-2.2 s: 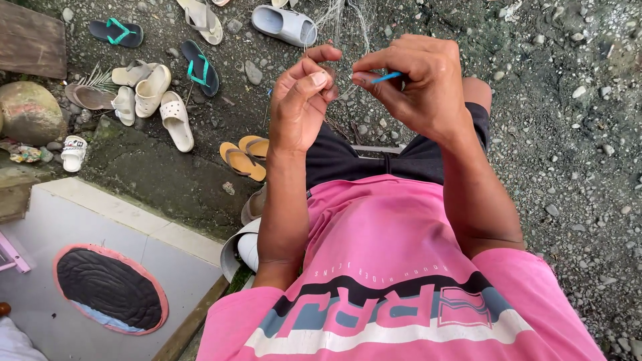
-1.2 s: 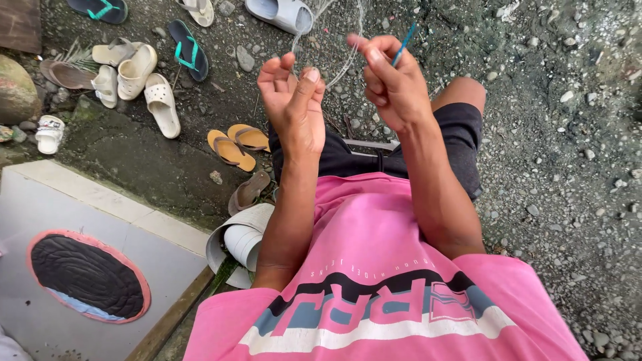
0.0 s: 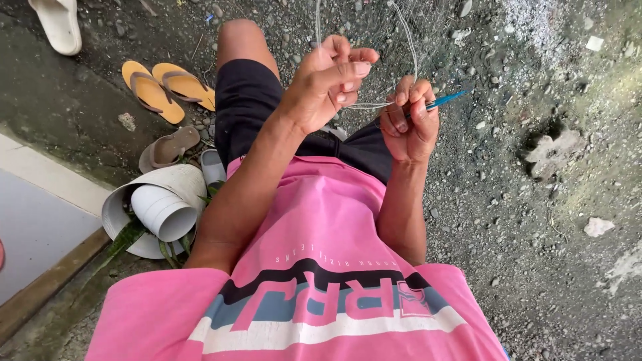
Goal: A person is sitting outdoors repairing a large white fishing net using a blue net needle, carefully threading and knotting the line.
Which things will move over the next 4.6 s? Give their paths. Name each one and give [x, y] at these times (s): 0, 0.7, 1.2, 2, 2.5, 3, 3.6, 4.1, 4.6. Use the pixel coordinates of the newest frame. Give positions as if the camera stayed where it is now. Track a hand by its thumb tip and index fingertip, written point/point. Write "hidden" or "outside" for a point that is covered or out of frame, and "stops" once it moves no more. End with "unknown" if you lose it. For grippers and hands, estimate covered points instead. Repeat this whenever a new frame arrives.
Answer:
blue net needle: [436, 102] [442, 101] [471, 107] [448, 103] [434, 49] [431, 45] [334, 144] [389, 95] [391, 75]
white fishing net: [391, 35] [399, 36] [386, 17] [386, 8] outside outside outside outside outside
left hand: [362, 67]/[346, 57] [381, 68]/[387, 61] [386, 61]/[391, 62] [401, 66]/[406, 47] [385, 46]/[390, 42] [372, 53]/[377, 54] [386, 29]/[391, 30] [385, 34]/[389, 38] [388, 46]/[386, 43]
right hand: [418, 104]/[414, 102] [418, 95]/[415, 96] [436, 71]/[431, 67] [421, 56]/[415, 51] [447, 60]/[423, 43] [413, 33]/[415, 38] [336, 168]/[312, 158] [382, 94]/[443, 26] [381, 64]/[410, 22]

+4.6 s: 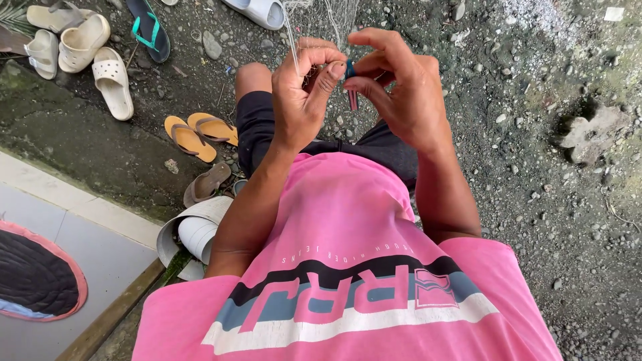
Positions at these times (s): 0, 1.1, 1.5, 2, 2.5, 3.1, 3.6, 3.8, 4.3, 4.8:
blue net needle: [351, 85] [361, 88] [345, 65] [427, 70] [376, 147] [363, 165] [358, 69] [357, 69] [338, 63] [340, 62]
white fishing net: [336, 18] [332, 31] [327, 34] [321, 42] [325, 49] [336, 56] [335, 51] [332, 48] [333, 42] [338, 42]
left hand: [339, 64]/[341, 61] [326, 61]/[334, 60] [325, 60]/[332, 61] [323, 67]/[331, 65] [325, 72]/[333, 77] [328, 85]/[331, 90] [308, 62]/[320, 82] [309, 63]/[322, 80] [314, 61]/[329, 78] [323, 62]/[336, 78]
right hand: [343, 78]/[354, 42] [362, 79]/[361, 62] [343, 70]/[344, 57] [446, 76]/[437, 68] [366, 135]/[353, 124] [345, 146]/[322, 134] [349, 62]/[344, 54] [342, 59]/[343, 59] [346, 57]/[348, 58] [350, 59]/[353, 53]

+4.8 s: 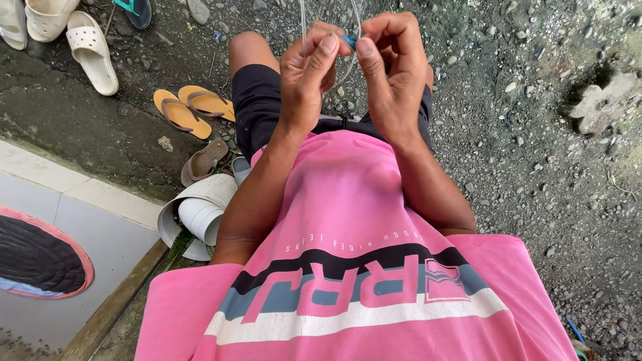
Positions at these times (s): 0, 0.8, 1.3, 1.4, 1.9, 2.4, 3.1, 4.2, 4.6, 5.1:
blue net needle: [351, 41] [337, 17] [364, 21] [372, 22] [498, 95] [388, 79] [350, 62] [317, 61] [334, 61] [354, 61]
white fishing net: [348, 15] [342, 8] [322, 8] [335, 11] [347, 27] [341, 29] [323, 37] [335, 22] [318, 21] [323, 23]
left hand: [330, 41]/[345, 58] [319, 21]/[334, 34] [323, 27]/[339, 31] [322, 29]/[342, 37] [334, 47]/[350, 51] [328, 54]/[339, 63] [287, 52]/[302, 65] [303, 71]/[301, 67] [286, 87]/[281, 71] [329, 98]/[295, 83]
right hand: [363, 39]/[366, 30] [358, 24]/[363, 3] unknown

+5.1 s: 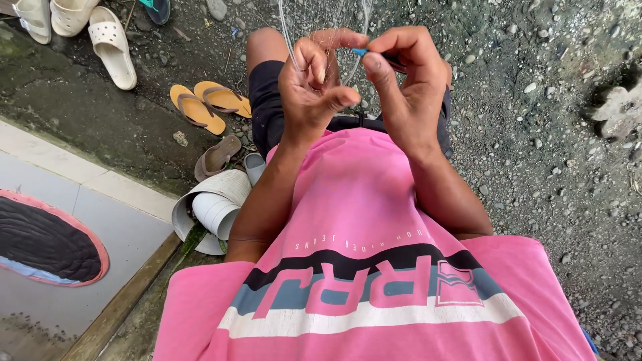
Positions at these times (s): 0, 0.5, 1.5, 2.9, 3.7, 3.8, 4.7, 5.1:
blue net needle: [381, 56] [367, 74] [418, 103] [360, 56] [374, 178] [395, 120] [359, 70] [391, 48]
white fishing net: [351, 17] [356, 12] [347, 33] [335, 32] [334, 23] [331, 25] [328, 35] [352, 21]
left hand: [355, 94]/[319, 78] [340, 54]/[323, 56] [338, 74]/[311, 71] [324, 51]/[317, 73] [324, 53]/[314, 66] [319, 55]/[307, 66] [322, 83]/[296, 79] [321, 79]/[301, 77]
right hand: [367, 56]/[374, 53] [364, 102]/[353, 92] [384, 106]/[377, 94] [354, 47]/[359, 37] [353, 185]/[355, 161] [397, 128]/[378, 109] [352, 64]/[361, 62] [370, 47]/[369, 56]

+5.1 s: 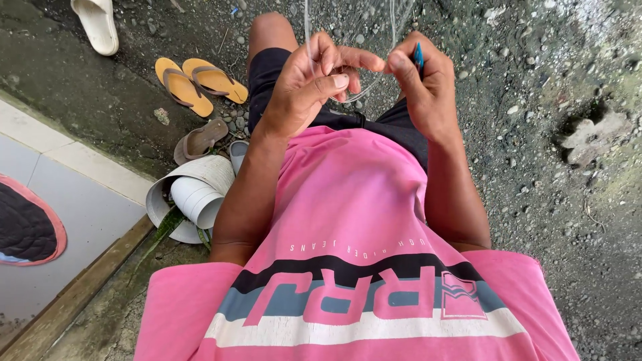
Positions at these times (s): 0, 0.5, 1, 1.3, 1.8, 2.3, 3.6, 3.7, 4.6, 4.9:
blue net needle: [418, 58] [384, 87] [371, 82] [364, 78] [318, 191] [402, 73] [430, 118] [462, 113] [382, 122] [395, 100]
white fishing net: [386, 25] [388, 18] outside outside outside [349, 12] [364, 51] [365, 52] [383, 58] [385, 55]
left hand: [346, 80]/[325, 74] [354, 95]/[333, 84] [351, 84]/[335, 78] [354, 78]/[334, 71] [360, 78]/[334, 68] [316, 38]/[326, 61] [364, 96]/[333, 80] [367, 95]/[335, 82] [359, 96]/[335, 86] [360, 90]/[342, 87]
right hand: [399, 54]/[393, 63] [385, 80]/[397, 84] [353, 89]/[358, 79] [303, 175]/[294, 184] [313, 194]/[299, 200] [389, 113]/[416, 24] [407, 122]/[404, 121] [426, 118]/[415, 117] [394, 133]/[379, 137] [388, 93]/[398, 94]

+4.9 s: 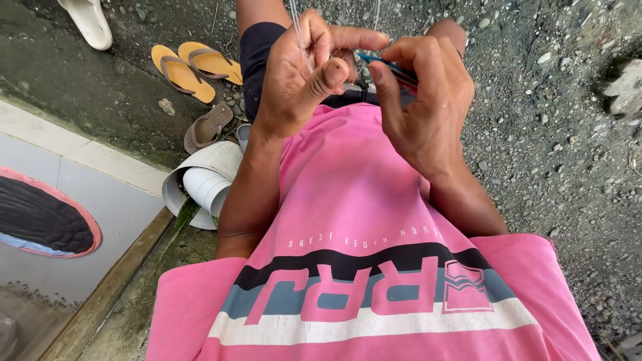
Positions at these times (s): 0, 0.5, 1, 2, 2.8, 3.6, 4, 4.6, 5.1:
blue net needle: [386, 68] [375, 55] [458, 17] [309, 63] [176, 8] [273, 72] [302, 61] [308, 71] [322, 86]
white fishing net: [366, 14] outside outside hidden [271, 38] [341, 33] [362, 21] [390, 20] [387, 37]
small blue-handled scissors: hidden hidden hidden hidden hidden [420, 43] [412, 54] [419, 91] [433, 88]
left hand: [337, 64]/[322, 60] [303, 33]/[333, 61] [368, 62]/[327, 55] [372, 61]/[363, 16] [211, 18]/[209, 22] [310, 74]/[327, 31] [330, 62]/[329, 63] [323, 88]/[325, 92] [351, 107]/[348, 113]
right hand: [376, 61]/[389, 60] [372, 66]/[378, 31] [420, 63]/[441, 18] [313, 75]/[300, 46] [347, 116]/[342, 104] [413, 43]/[411, 39] [410, 32]/[406, 36] [413, 78]/[405, 83] [421, 77]/[426, 76]

